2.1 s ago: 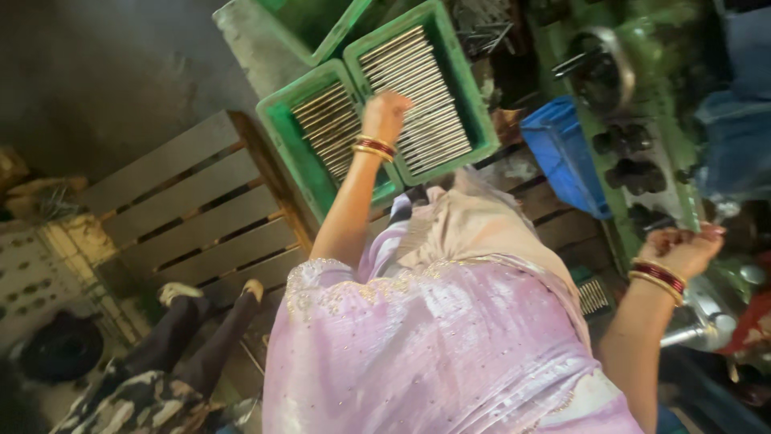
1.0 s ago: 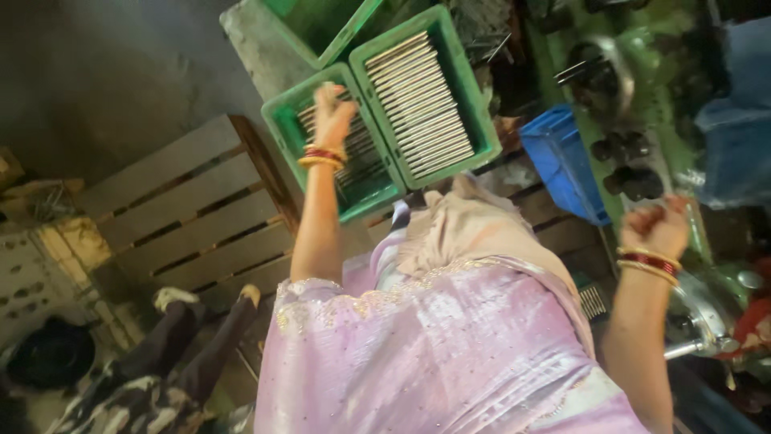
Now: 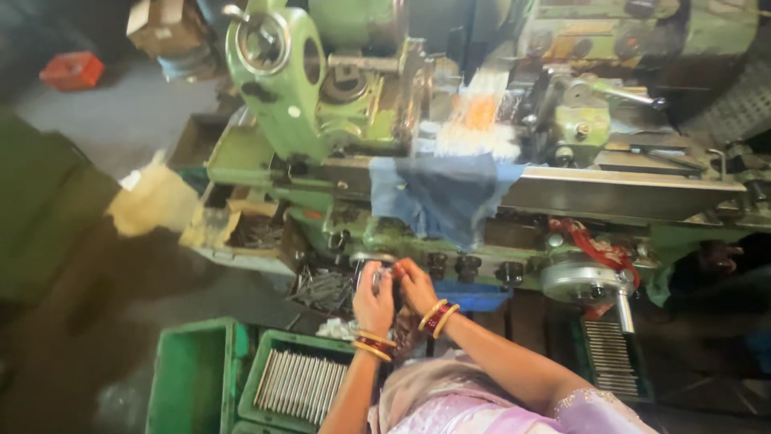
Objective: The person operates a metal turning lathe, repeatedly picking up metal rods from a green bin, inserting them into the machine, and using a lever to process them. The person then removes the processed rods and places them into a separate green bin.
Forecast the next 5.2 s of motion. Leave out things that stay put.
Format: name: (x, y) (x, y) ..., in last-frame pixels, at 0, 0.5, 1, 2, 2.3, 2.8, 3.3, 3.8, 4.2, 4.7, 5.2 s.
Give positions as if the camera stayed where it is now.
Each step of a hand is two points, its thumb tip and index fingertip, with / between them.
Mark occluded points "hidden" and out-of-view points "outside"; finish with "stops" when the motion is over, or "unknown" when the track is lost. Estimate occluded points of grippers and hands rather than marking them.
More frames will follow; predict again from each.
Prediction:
steel rod: (378, 287) (355, 309) (331, 327) (389, 262) (450, 120) (490, 98) (488, 98) (489, 97) (489, 96) (493, 98) (483, 99)
steel rod: hidden hidden hidden (494, 87) (494, 87) (494, 87) (494, 87) (494, 87) (494, 87) (494, 87) (479, 100)
small metal drive clamp: (384, 272) (383, 318) (354, 323) (389, 260) (448, 118) (484, 91) (480, 89) (480, 87) (480, 86) (482, 86) (468, 93)
left hand: (382, 275)/(374, 263) (395, 318)/(386, 321) (351, 310)/(337, 323) (408, 243)/(394, 256) (478, 113)/(463, 122) (491, 74)/(497, 85) (489, 76)/(489, 89) (490, 72)/(486, 81) (488, 71)/(485, 83) (492, 71)/(491, 80) (475, 68)/(478, 80)
right hand: (392, 261)/(388, 273) (391, 309)/(399, 326) (468, 259)/(459, 262) (494, 240)/(491, 240) (633, 105)/(631, 98) (649, 99)/(645, 89) (649, 104)/(646, 98) (648, 98)/(646, 97) (650, 99)/(646, 96) (650, 97)/(647, 97) (645, 110)/(645, 106)

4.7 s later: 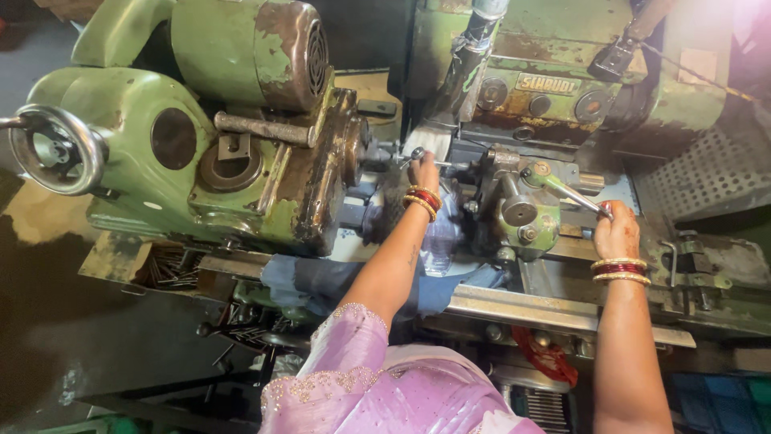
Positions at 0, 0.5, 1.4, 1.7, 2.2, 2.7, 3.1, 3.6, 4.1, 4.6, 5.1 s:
steel rod: (431, 163) (411, 174) (423, 172) (415, 173) (427, 183) (197, 357) (267, 417) outside outside outside outside
small metal drive clamp: (418, 154) (402, 159) (397, 158) (396, 157) (396, 157) (396, 157) hidden hidden hidden hidden hidden
small metal drive clamp: (396, 158) (393, 171) (396, 171) (358, 203) (284, 263) (197, 335) (287, 384) (299, 424) (365, 354) (437, 364) (426, 348)
left hand: (429, 142)/(430, 146) (409, 134)/(414, 143) (398, 131)/(409, 134) (424, 137)/(426, 148) (448, 195)/(428, 165) (206, 324)/(188, 328) (289, 393)/(274, 381) (298, 431)/(290, 416) outside/(287, 432) outside outside
right hand: (606, 203)/(602, 200) (599, 212)/(600, 203) (596, 224)/(596, 206) (749, 275)/(766, 257) (595, 347)/(604, 334) (425, 377)/(412, 368) (295, 376)/(290, 385) outside (371, 363)/(371, 355) (444, 369)/(438, 375) (430, 353)/(426, 354)

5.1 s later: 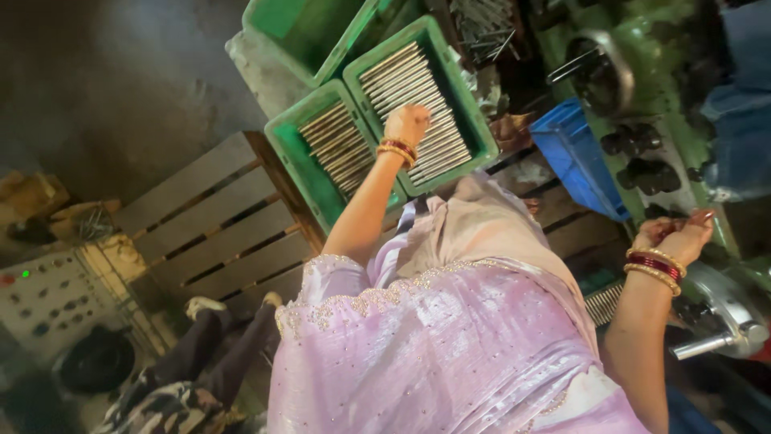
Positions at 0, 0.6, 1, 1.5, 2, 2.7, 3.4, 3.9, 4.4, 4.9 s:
steel rod: hidden (364, 181) (353, 170) (530, 96) (608, 108) (593, 114) (555, 134) (544, 107) outside outside
small metal drive clamp: (716, 201) (742, 205) (753, 213) (634, 113) (635, 96) (619, 110) (572, 150) (552, 106) outside outside
left hand: (427, 115)/(429, 111) (385, 178)/(385, 181) (366, 168)/(362, 162) (530, 109)/(527, 106) (627, 112)/(656, 64) (621, 129)/(626, 121) (594, 163)/(566, 144) (582, 109)/(557, 100) outside outside
right hand: (724, 211)/(709, 206) (739, 222)/(729, 218) (751, 225)/(734, 229) (632, 123)/(625, 124) (644, 110)/(628, 113) (642, 109)/(622, 128) (648, 150)/(624, 152) outside outside outside

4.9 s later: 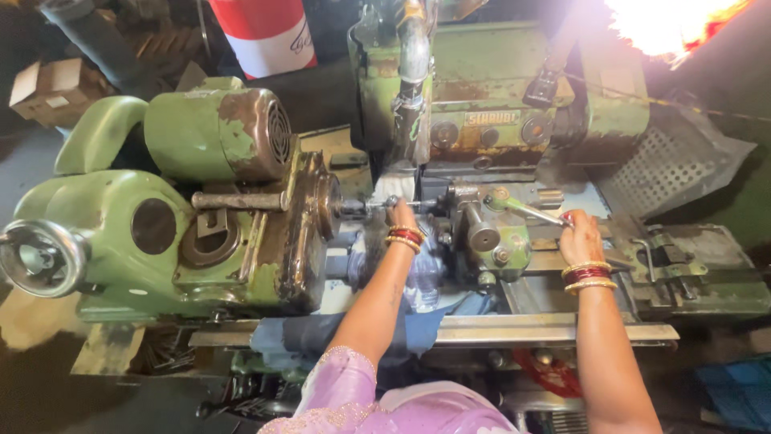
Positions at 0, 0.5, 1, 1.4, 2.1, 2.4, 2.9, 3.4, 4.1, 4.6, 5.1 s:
steel rod: (407, 204) (407, 204) (407, 204) (407, 204) (407, 204) (401, 216) (396, 224) (401, 215) (401, 216) (366, 237) outside
small metal drive clamp: (376, 205) (376, 205) (376, 205) (376, 205) (376, 205) (379, 210) (373, 219) (377, 218) (378, 217) (365, 226) (259, 433)
small metal drive clamp: (393, 201) (388, 201) (386, 201) (387, 201) (390, 198) (377, 198) (369, 209) (373, 205) (372, 205) (372, 205) hidden
left hand: (398, 188)/(407, 198) (395, 189)/(401, 196) (392, 187)/(397, 195) (393, 189)/(394, 196) (395, 182)/(398, 196) (379, 179)/(387, 186) (372, 192)/(381, 203) (379, 189)/(389, 190) (412, 188)/(410, 197) (386, 237)/(364, 220) (261, 432)/outside
right hand: (568, 220)/(564, 209) (571, 226)/(562, 216) (571, 227)/(561, 216) (572, 228)/(561, 216) (572, 224)/(559, 216) (561, 233)/(560, 223) (570, 214)/(569, 203) (559, 233)/(560, 226) (758, 303)/(765, 288) (620, 360)/(633, 348) outside

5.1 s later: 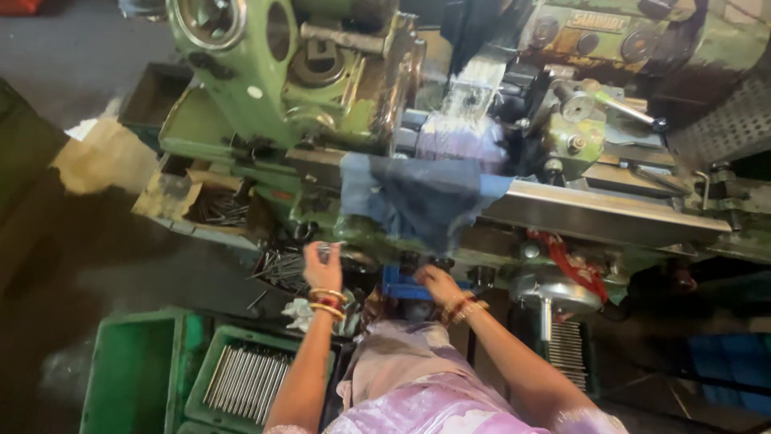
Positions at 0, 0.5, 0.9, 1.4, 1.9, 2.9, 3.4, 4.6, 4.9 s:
steel rod: (324, 256) (352, 282) (359, 299) (366, 297) (270, 389) hidden hidden hidden hidden
steel rod: hidden hidden hidden hidden hidden outside outside (336, 324) (331, 304)
small metal drive clamp: (324, 250) (357, 274) (379, 295) (380, 266) (469, 245) (487, 249) (443, 270) (339, 279) (344, 287)
left hand: (336, 236)/(322, 238) (366, 266)/(354, 262) (377, 302)/(377, 296) (374, 296)/(358, 289) (269, 381)/(270, 378) outside outside (335, 285)/(334, 269) (349, 287)/(343, 281)
right hand: (414, 268)/(402, 266) (362, 255)/(361, 265) (368, 284)/(373, 303) (385, 263)/(382, 260) (474, 246)/(476, 254) (490, 253)/(498, 259) (447, 273)/(450, 276) (352, 274)/(351, 277) (350, 276)/(350, 291)

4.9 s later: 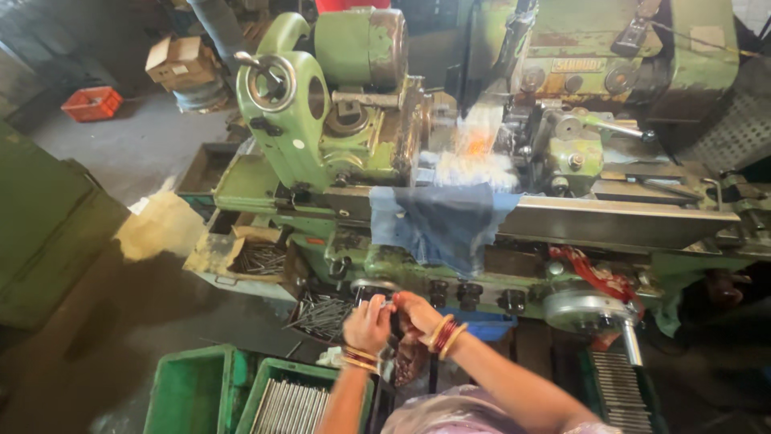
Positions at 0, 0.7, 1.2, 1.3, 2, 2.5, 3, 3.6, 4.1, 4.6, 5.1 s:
steel rod: hidden hidden (492, 123) (492, 123) (492, 123) (492, 123) (492, 123) (492, 123) (492, 123) (492, 123) (484, 141)
steel rod: (377, 317) (377, 363) (344, 365) (367, 348) (500, 140) (491, 134) (491, 132) (490, 132) (492, 131) (493, 127) (489, 135)
small metal drive clamp: (387, 304) (402, 350) (347, 355) (369, 342) (480, 122) (482, 122) (483, 120) (482, 120) (483, 119) (487, 115) (470, 127)
small metal drive clamp: hidden hidden hidden hidden (468, 116) (468, 116) (468, 116) (468, 116) (468, 116) (468, 116) (467, 132)
steel tailstock lever with black knob: (618, 128) (618, 128) (618, 128) (618, 128) (620, 108) (613, 112) stops
left hand: (393, 300)/(386, 294) (417, 367)/(397, 369) (361, 345)/(355, 347) (386, 328)/(370, 337) (499, 102)/(501, 111) (489, 106)/(484, 118) (488, 107)/(482, 120) (488, 105)/(482, 121) (489, 104)/(484, 122) (493, 98)/(491, 112) (472, 111)/(468, 131)
right hand: (392, 293)/(393, 306) (404, 335)/(409, 347) (524, 303)/(520, 304) (511, 292)/(509, 292) (646, 120)/(643, 112) (643, 141)/(641, 132) (645, 141)/(643, 132) (644, 139)/(643, 130) (646, 140)/(644, 131) (647, 138)/(638, 140) (649, 134)/(648, 130)

